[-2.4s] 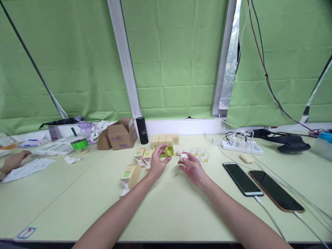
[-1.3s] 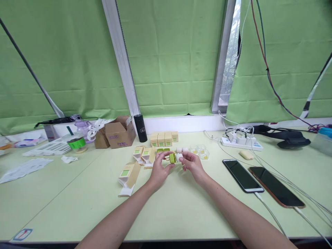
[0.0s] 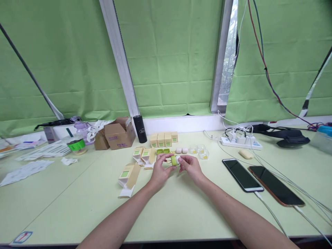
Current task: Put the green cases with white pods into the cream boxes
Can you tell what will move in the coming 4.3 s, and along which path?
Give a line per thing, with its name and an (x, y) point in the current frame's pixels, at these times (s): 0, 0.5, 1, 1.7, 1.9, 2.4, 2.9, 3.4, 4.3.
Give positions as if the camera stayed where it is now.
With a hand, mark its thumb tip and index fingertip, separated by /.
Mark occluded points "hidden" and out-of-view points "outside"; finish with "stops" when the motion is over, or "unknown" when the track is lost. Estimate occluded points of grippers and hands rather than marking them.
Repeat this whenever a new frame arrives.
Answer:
white pod: (178, 160) (178, 159) (178, 158) (176, 162) (176, 162) (175, 161) (174, 161) (174, 160) (178, 153)
left hand: (175, 166)/(173, 156) (175, 164)/(174, 153) (174, 163)/(175, 152) (174, 159)/(176, 153) (175, 159)/(176, 154) (175, 159)/(176, 153) (178, 161)/(177, 153) (179, 160)/(177, 153) (171, 160)/(169, 151)
right hand: (176, 159)/(176, 160) (176, 158)/(175, 155) (176, 158)/(178, 158) (176, 165)/(172, 158) (177, 164)/(171, 158) (178, 164)/(172, 157) (179, 164)/(172, 159) (178, 165)/(172, 157) (178, 158)/(180, 151)

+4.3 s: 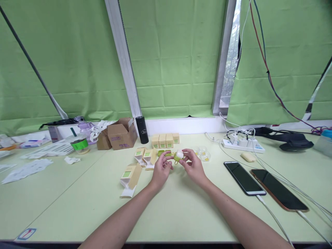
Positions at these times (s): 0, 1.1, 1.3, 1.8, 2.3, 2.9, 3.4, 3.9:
green case: (177, 157) (174, 157) (173, 156) (169, 154) (168, 153) (168, 153) (170, 154) (171, 155)
white pod: (179, 154) hidden hidden (173, 156) (172, 156) (171, 155) (173, 157) (174, 158)
clear plastic cover: (205, 157) (203, 156) (202, 156) (180, 166) (180, 167) (180, 159) (178, 162) (177, 163)
left hand: (173, 161)/(171, 152) (175, 162)/(173, 153) (173, 159)/(172, 154) (170, 154)/(171, 154) (168, 153)/(170, 156) (166, 152)/(170, 156) (169, 154)/(172, 158) (171, 155)/(173, 159)
right hand: (180, 159)/(182, 152) (201, 156)/(200, 155) (207, 158)/(206, 157) (184, 169)/(182, 169) (185, 170)/(182, 162) (183, 158)/(181, 155) (180, 162)/(179, 156) (180, 162)/(179, 156)

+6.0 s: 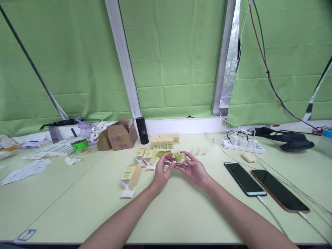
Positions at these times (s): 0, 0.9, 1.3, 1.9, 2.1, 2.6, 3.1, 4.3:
green case: (180, 157) (179, 159) (176, 161) (176, 166) stops
clear plastic cover: (180, 161) (179, 163) (177, 165) (177, 170) stops
cream box with green label: (131, 177) (131, 177) (131, 177) (131, 177) (131, 177) (131, 177) (134, 174) (184, 151)
left hand: (175, 162)/(173, 155) (179, 165)/(174, 154) (177, 165)/(176, 156) (176, 172)/(176, 162) (176, 173)/(176, 163) (153, 160)/(153, 150) (132, 174)/(131, 167) (179, 165)/(181, 153)
right hand: (184, 158)/(182, 153) (180, 165)/(182, 152) (179, 168)/(181, 153) (185, 162)/(187, 154) (185, 162)/(187, 154) (185, 160)/(188, 154) (186, 159)/(188, 154) (182, 157)/(184, 154)

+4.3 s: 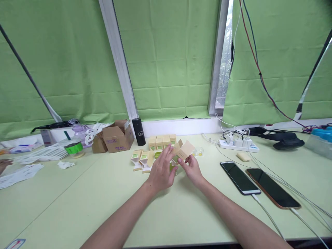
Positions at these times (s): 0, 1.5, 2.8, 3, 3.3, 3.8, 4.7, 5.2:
cream box with green label: (179, 153) (165, 161) (172, 160) (171, 160) (171, 161) (171, 161) (174, 159) (171, 159)
left hand: (176, 166)/(177, 154) (170, 164)/(168, 152) (167, 160)/(164, 149) (170, 163)/(169, 153) (170, 161)/(170, 153) (171, 161)/(171, 153) (177, 172)/(172, 151) (172, 164)/(170, 153)
right hand: (178, 158)/(180, 155) (182, 163)/(182, 152) (179, 163)/(177, 153) (179, 163)/(177, 153) (177, 163)/(176, 153) (178, 162)/(176, 153) (180, 159)/(179, 151) (179, 161)/(177, 153)

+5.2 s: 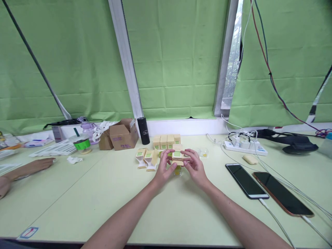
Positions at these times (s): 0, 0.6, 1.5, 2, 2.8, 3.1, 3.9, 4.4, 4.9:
green case: (177, 169) (177, 169) (177, 169) (177, 169) (177, 169) (177, 169) (177, 167) (187, 161) (188, 160)
clear plastic cover: (177, 174) (177, 174) (177, 174) (177, 174) (177, 174) (177, 174) (176, 172) (187, 165) (188, 164)
cream box with green label: (177, 158) (177, 158) (176, 157) (176, 157) (176, 155) (177, 150) (168, 152) (178, 166) (178, 168)
left hand: (177, 163)/(175, 152) (175, 161)/(173, 153) (175, 160)/(173, 154) (175, 159)/(173, 153) (175, 159)/(174, 153) (173, 159)/(171, 151) (168, 155)/(164, 151) (175, 168)/(175, 159) (174, 159)/(173, 158)
right hand: (184, 161)/(181, 153) (183, 162)/(181, 154) (181, 163)/(180, 154) (182, 162)/(180, 155) (181, 162)/(180, 152) (179, 167)/(177, 153) (180, 173)/(175, 161) (190, 165)/(187, 157) (190, 165)/(187, 158)

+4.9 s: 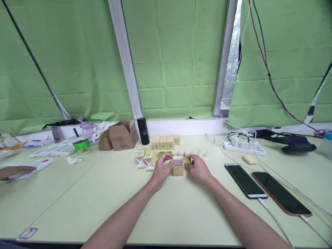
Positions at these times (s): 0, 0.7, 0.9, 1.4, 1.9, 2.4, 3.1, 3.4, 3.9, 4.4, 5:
green case: (188, 160) (191, 155) (194, 148) (182, 153) (182, 158) (181, 162) (178, 165) stops
clear plastic cover: (187, 165) (189, 158) (191, 149) (179, 155) (179, 161) (178, 166) hidden hidden hidden hidden hidden
left hand: (174, 160)/(173, 159) (169, 165)/(173, 154) (170, 166)/(173, 155) (171, 167)/(175, 155) (171, 167)/(175, 155) (170, 167)/(175, 156) (171, 167)/(175, 156) (171, 168)/(175, 156) (171, 167)/(175, 156) (170, 165)/(175, 156) (174, 163)/(174, 155)
right hand: (189, 165)/(187, 158) (192, 159)/(190, 154) (193, 151)/(195, 145) (184, 158)/(183, 150) (185, 162)/(182, 154) (183, 168)/(181, 161) (181, 163)/(179, 165) (181, 163)/(178, 165) (182, 162)/(179, 165) (189, 161)/(186, 156) (189, 162)/(187, 156)

